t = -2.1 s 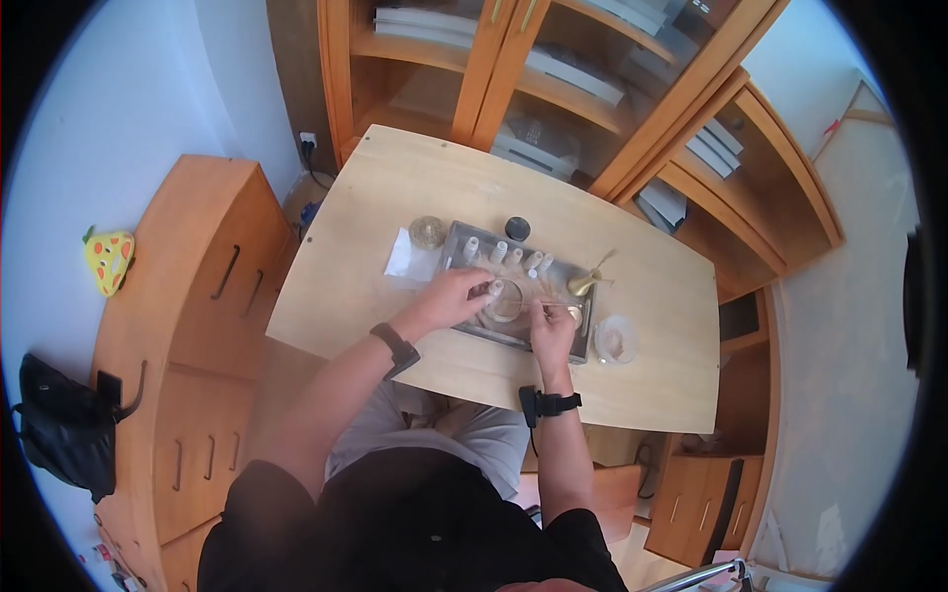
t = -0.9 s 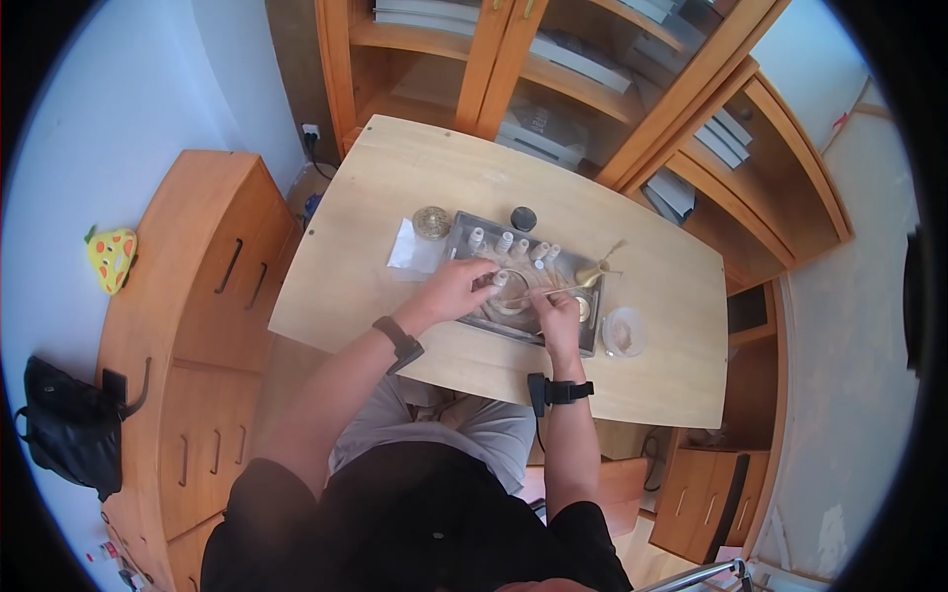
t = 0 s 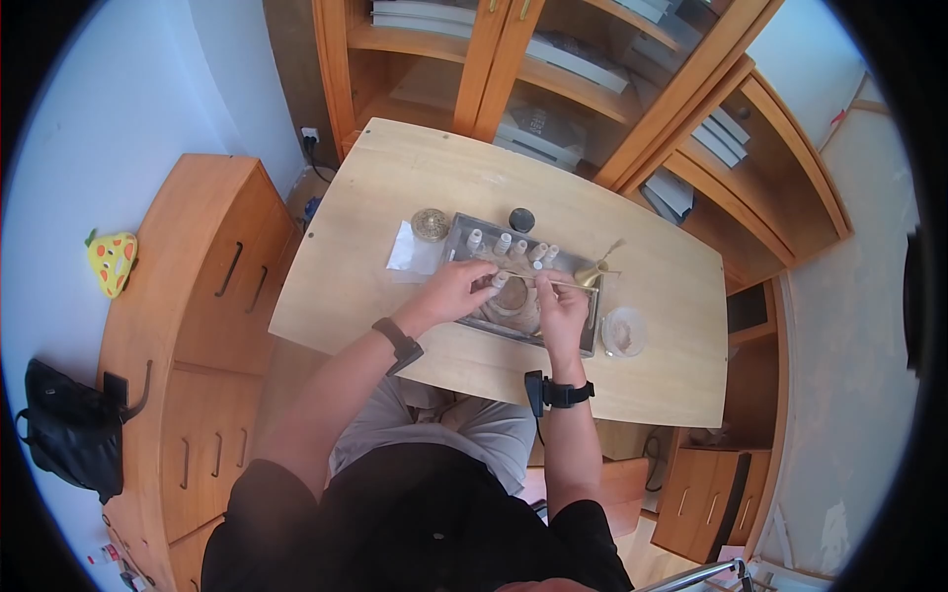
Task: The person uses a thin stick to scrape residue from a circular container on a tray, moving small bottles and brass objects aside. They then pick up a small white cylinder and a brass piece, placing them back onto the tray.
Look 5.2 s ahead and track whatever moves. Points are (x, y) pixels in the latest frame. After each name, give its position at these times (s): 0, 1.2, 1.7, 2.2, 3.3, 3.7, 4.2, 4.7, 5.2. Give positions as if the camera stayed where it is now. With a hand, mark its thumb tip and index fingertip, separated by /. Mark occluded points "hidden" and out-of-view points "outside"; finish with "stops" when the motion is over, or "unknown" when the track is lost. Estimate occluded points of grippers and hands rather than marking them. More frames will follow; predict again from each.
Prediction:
right hand: (540, 277)/(534, 277) (542, 288)/(541, 296) (539, 285)/(531, 297) (552, 269)/(540, 278) (535, 290)/(527, 299) (532, 293)/(526, 299) (550, 280)/(540, 286) (542, 277)/(533, 283) (538, 292)/(532, 299)

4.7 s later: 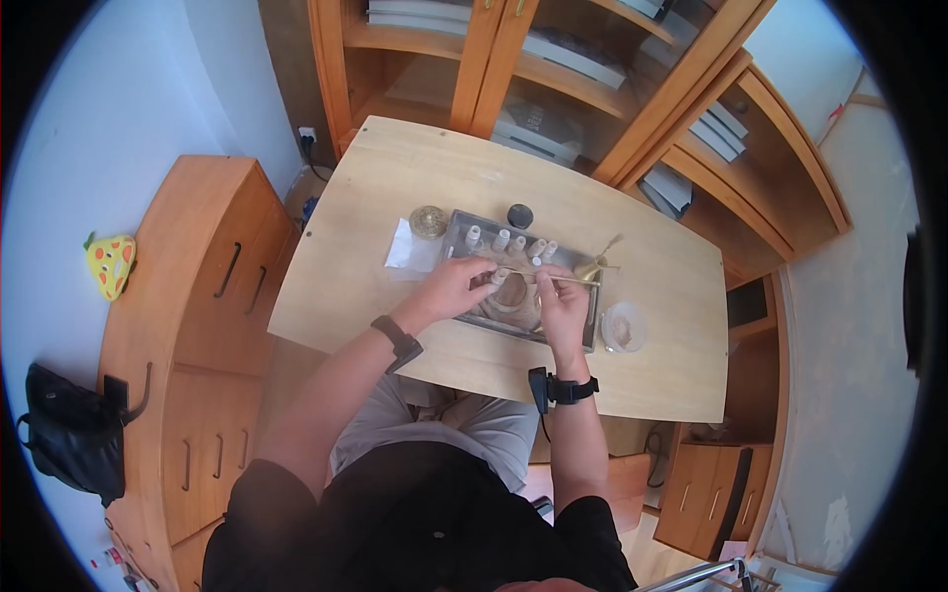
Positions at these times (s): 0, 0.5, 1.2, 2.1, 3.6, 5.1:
small glass vial: (499, 277) (498, 277) (497, 278) (497, 277) (488, 237) (486, 240)
small glass vial: (518, 244) (518, 244) (518, 244) (518, 244) (518, 244) (483, 266)
left hand: (494, 287)/(495, 269) (494, 287)/(495, 269) (494, 287)/(495, 268) (494, 287)/(494, 269) (495, 251)/(496, 226) (485, 273)/(488, 261)
right hand: (541, 272)/(531, 279) (537, 288)/(531, 295) (544, 281)/(533, 289) (529, 288)/(523, 290) (544, 285)/(540, 288) (541, 285)/(533, 294)

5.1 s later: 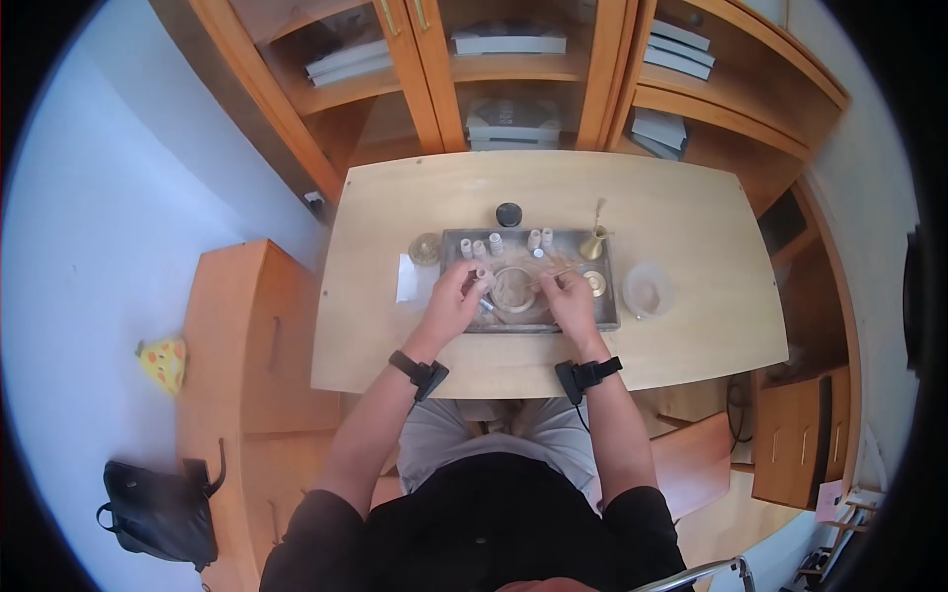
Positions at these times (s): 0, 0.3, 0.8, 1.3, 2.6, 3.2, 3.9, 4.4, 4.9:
thin brass spoon: (555, 277) (552, 277) (555, 274) (541, 263) (549, 281) (547, 280) (550, 266) (546, 266) (561, 276)
right hand: (542, 276)/(539, 288) (540, 278)/(536, 288) (547, 270)/(540, 277) (538, 260)/(533, 263) (536, 281)/(534, 291) (538, 278)/(535, 291) (551, 256)/(542, 266) (548, 262)/(539, 267) (547, 278)/(546, 287)

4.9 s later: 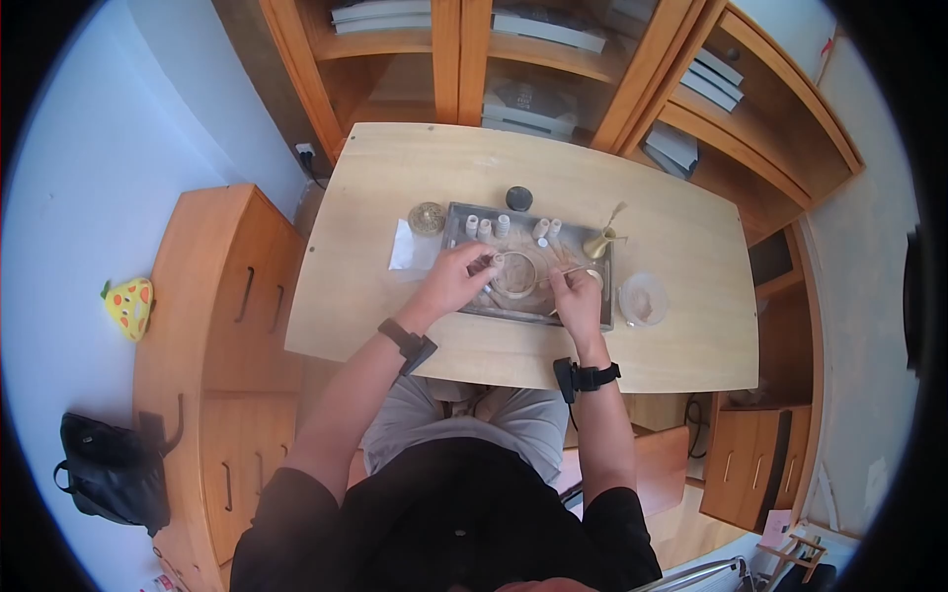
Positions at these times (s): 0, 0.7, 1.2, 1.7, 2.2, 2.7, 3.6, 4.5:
thin brass spoon: (566, 271) (562, 263) (552, 256) (558, 276) (571, 277) (572, 277) (571, 278) (565, 272)
small glass vial: (496, 263) (497, 263) (498, 263) (497, 261) (531, 224) stops
small glass vial: (541, 226) (541, 226) (541, 226) (541, 226) (541, 226) (541, 226) (525, 221) (493, 253)
left hand: (497, 270)/(495, 254) (497, 268)/(495, 256) (497, 269)/(494, 255) (499, 273)/(495, 254) (532, 233)/(533, 220) (529, 225)/(530, 216) (520, 219)/(520, 213) (493, 263)/(496, 245)
right hand: (552, 270)/(548, 279) (562, 255)/(551, 262) (551, 252)/(542, 255) (556, 269)/(548, 276) (559, 272)/(553, 276) (559, 273)/(553, 275) (562, 271)/(558, 271) (555, 268)/(547, 280)

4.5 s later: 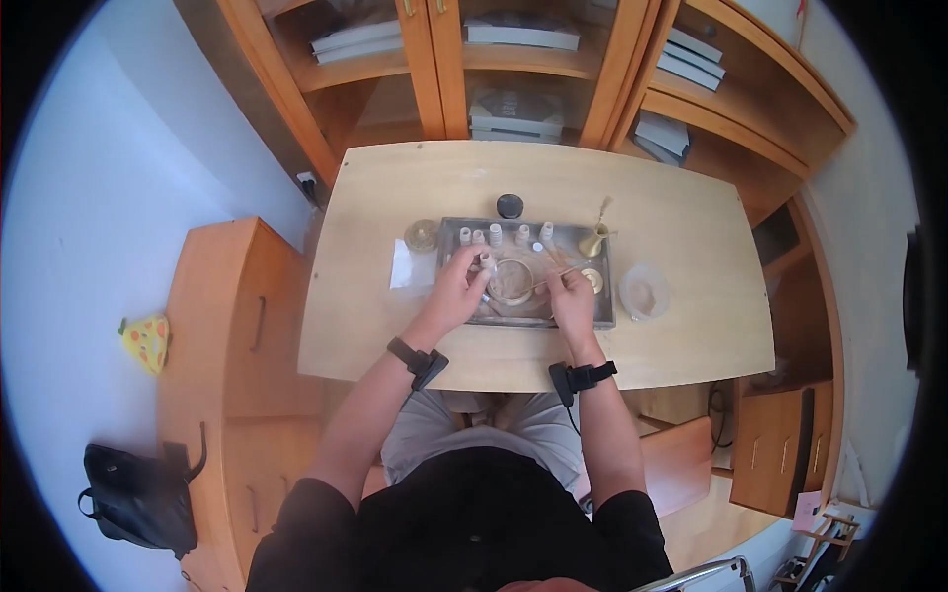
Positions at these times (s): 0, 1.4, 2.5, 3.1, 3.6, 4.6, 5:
small glass vial: (487, 262) (494, 270) (495, 269) (495, 267) (495, 269) (494, 268) (503, 238)
left hand: (487, 272)/(488, 254) (496, 278)/(494, 262) (495, 280)/(494, 262) (494, 278)/(493, 262) (494, 277)/(494, 262) (496, 276)/(494, 260) (506, 246)/(501, 231)
right hand: (549, 270)/(544, 283) (553, 264)/(544, 271) (554, 253)/(546, 257) (540, 270)/(535, 283) (542, 272)/(534, 280) (557, 273)/(550, 276) (555, 278)/(549, 284)

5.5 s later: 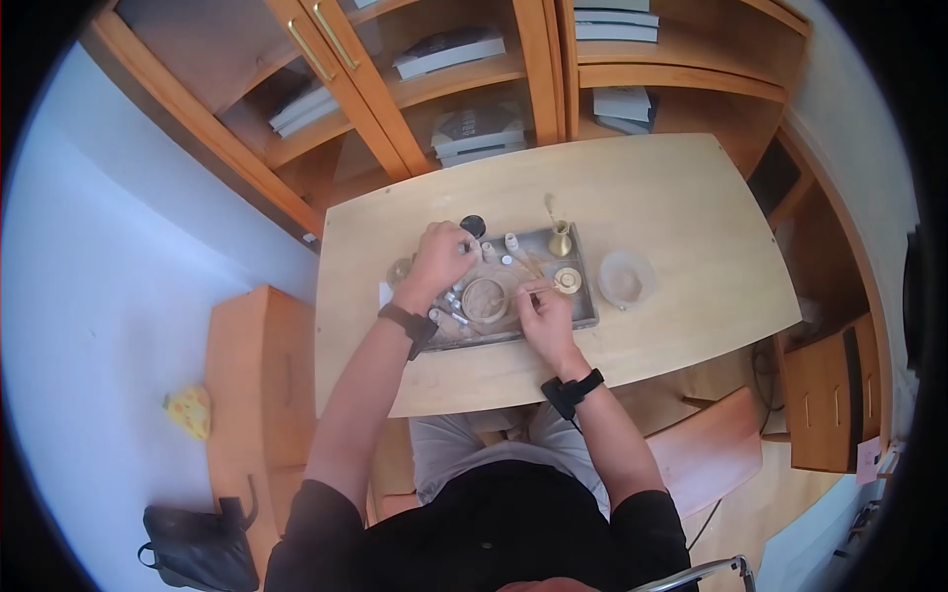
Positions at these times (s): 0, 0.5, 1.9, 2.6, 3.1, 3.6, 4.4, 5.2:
thin brass spoon: (536, 292) (532, 291) (527, 283) (517, 281) (512, 285) (508, 276) (515, 283) (521, 281)
small glass vial: (511, 241) (511, 241) (452, 293) (453, 292) stops
left hand: (473, 250)/(469, 244) (486, 251)/(482, 232) (450, 296)/(445, 286) (451, 298)/(445, 287) (453, 298)/(447, 289) stops
right hand: (520, 293)/(518, 296) (520, 290)/(520, 291) (512, 285)/(511, 295) (503, 282)/(500, 295) (508, 280)/(502, 290) (510, 268)/(504, 273) (498, 285)/(497, 292) (518, 276)/(511, 283)

